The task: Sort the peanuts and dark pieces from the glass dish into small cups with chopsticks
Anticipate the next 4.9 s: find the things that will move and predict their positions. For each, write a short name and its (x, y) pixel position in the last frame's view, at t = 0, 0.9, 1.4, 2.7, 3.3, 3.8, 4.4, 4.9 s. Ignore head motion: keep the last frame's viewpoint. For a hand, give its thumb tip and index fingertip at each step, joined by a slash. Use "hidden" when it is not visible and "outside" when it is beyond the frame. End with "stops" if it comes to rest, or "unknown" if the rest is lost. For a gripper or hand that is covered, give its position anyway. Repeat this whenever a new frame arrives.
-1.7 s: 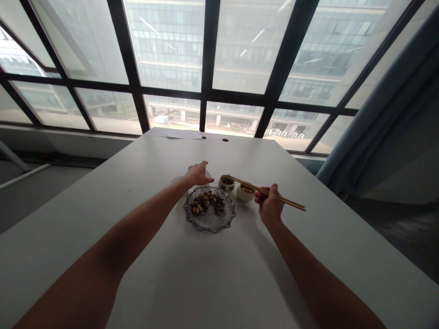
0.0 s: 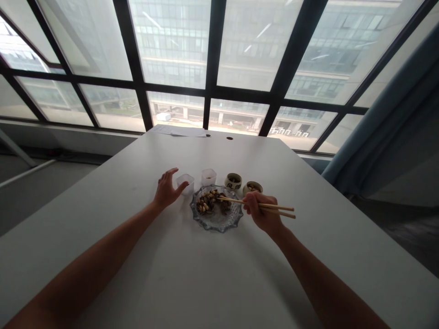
pair of wooden chopsticks: (258, 206) (258, 206) (259, 206) (234, 214) (241, 207) (250, 201) (250, 201) (256, 197)
left hand: (186, 181)/(179, 170) (189, 187)/(181, 176) (189, 188)/(182, 175) (189, 188)/(182, 175) (189, 188)/(182, 176) (190, 191)/(183, 175) (190, 192)/(185, 176) (195, 183)/(183, 166)
right hand: (247, 195)/(246, 208) (257, 191)/(247, 205) (253, 194)/(246, 203) (224, 209)/(223, 213) (237, 197)/(231, 205) (252, 187)/(245, 197) (251, 189)/(243, 198) (259, 185)/(251, 193)

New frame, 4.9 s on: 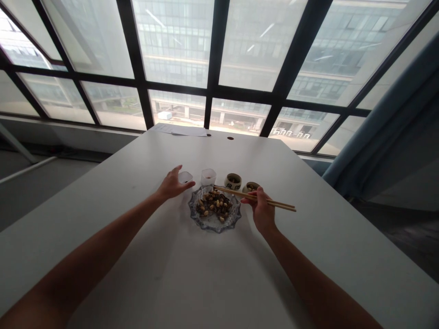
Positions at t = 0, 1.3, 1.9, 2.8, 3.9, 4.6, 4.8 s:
pair of wooden chopsticks: (256, 198) (281, 198) (285, 196) (256, 204) (244, 209) (253, 204) (252, 203)
left hand: (194, 182)/(183, 166) (238, 190)/(235, 176) (239, 189)/(233, 176) (189, 187)/(181, 172) (187, 190)/(180, 176) (187, 192)/(184, 179) (189, 193)/(183, 176)
right hand: (259, 187)/(250, 194) (284, 186)/(270, 192) (287, 179)/(267, 194) (246, 194)/(245, 206) (239, 200)/(234, 209) (261, 192)/(248, 201) (260, 192)/(248, 201)

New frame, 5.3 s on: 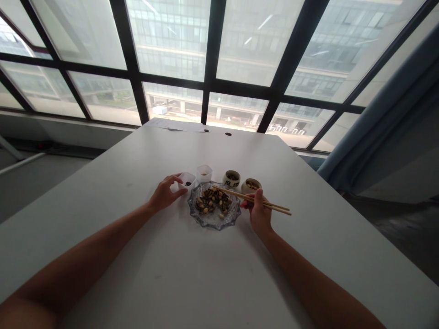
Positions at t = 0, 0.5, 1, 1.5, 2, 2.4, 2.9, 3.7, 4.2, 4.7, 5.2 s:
pair of wooden chopsticks: (252, 199) (252, 200) (252, 200) (255, 197) (255, 196) (264, 194) (285, 186) (290, 187) (257, 194) (255, 195) (256, 198)
clear plastic cup of peanuts: (204, 174) (204, 174) (204, 174) (204, 174) (208, 172) (212, 165) (214, 170) (210, 172) stops
left hand: (187, 189)/(182, 184) (187, 189)/(181, 186) (192, 183)/(186, 170) (205, 178)/(204, 163) (212, 177)/(207, 163) (210, 174)/(214, 157) (214, 177)/(215, 160) (207, 180)/(208, 175) (199, 187)/(199, 176) (196, 179)/(194, 171) (193, 181)/(182, 168)
right hand: (260, 189)/(247, 196) (261, 190)/(248, 198) (261, 189)/(247, 197) (266, 187)/(251, 194) (265, 186)/(251, 193) (276, 186)/(258, 190) (296, 174)/(274, 182) (283, 170)/(272, 189) (246, 185)/(245, 198) (248, 187)/(246, 198) (249, 189)/(244, 197)

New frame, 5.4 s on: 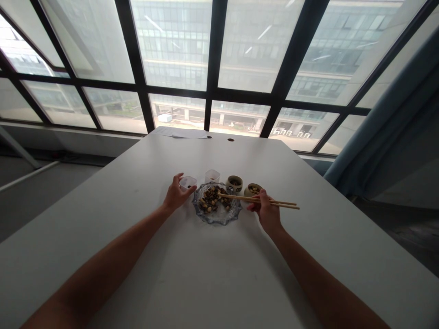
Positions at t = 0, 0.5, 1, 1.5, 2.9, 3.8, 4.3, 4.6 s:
pair of wooden chopsticks: (260, 200) (257, 202) (257, 203) (311, 193) (255, 188) (249, 202) (255, 200) (255, 200)
left hand: (195, 187)/(183, 174) (195, 187)/(186, 173) (194, 187)/(187, 174) (195, 187)/(187, 175) (218, 180)/(212, 166) (193, 186)/(187, 173) (189, 191)/(184, 173) (188, 192)/(185, 174)
right hand: (262, 187)/(253, 198) (259, 190)/(254, 199) (261, 189)/(255, 202) (314, 176)/(295, 187) (248, 177)/(244, 188) (241, 195)/(240, 203) (260, 188)/(250, 196) (260, 189)/(250, 197)

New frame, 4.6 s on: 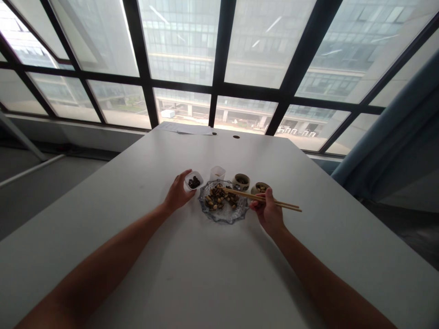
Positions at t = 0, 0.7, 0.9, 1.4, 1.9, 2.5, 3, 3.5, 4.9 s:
pair of wooden chopsticks: (263, 199) (263, 213) (270, 203) (295, 190) (295, 195) (299, 192) (257, 203) (262, 203) (264, 203)
left hand: (193, 189)/(191, 171) (195, 188)/(191, 171) (195, 188)/(189, 171) (241, 186)/(236, 169) (247, 184)/(243, 170) (246, 185)/(239, 173) (199, 177)/(195, 167) (198, 185)/(189, 171) (194, 188)/(192, 172)
right hand: (269, 188)/(258, 196) (261, 208)/(252, 208) (274, 194)/(261, 198) (303, 180)/(285, 185) (299, 184)/(284, 189) (302, 176)/(281, 189) (249, 195)/(248, 206) (253, 194)/(250, 203) (266, 190)/(255, 198)

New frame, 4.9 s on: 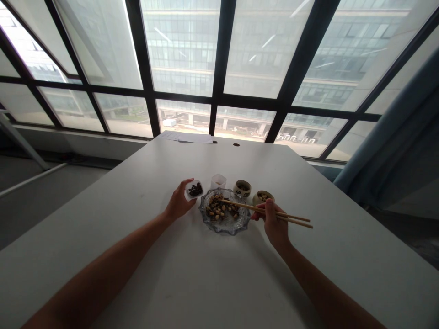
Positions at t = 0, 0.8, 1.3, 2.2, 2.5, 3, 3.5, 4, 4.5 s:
pair of wooden chopsticks: (266, 212) (274, 205) (285, 203) (296, 202) (290, 201) (286, 210) (270, 212) (268, 211) (255, 212)
left hand: (195, 197)/(193, 180) (209, 181)/(201, 167) (219, 183)/(221, 166) (248, 193)/(247, 178) (248, 194)/(245, 176) (241, 186)/(237, 172) (196, 184)/(188, 176) (198, 193)/(188, 178) (200, 194)/(191, 181)
right hand: (268, 198)/(257, 207) (282, 194)/(268, 201) (295, 191)/(279, 197) (301, 191)/(286, 197) (286, 191)/(278, 197) (274, 193)/(267, 212) (264, 199)/(256, 210) (264, 200)/(256, 209) (246, 205)/(246, 213)

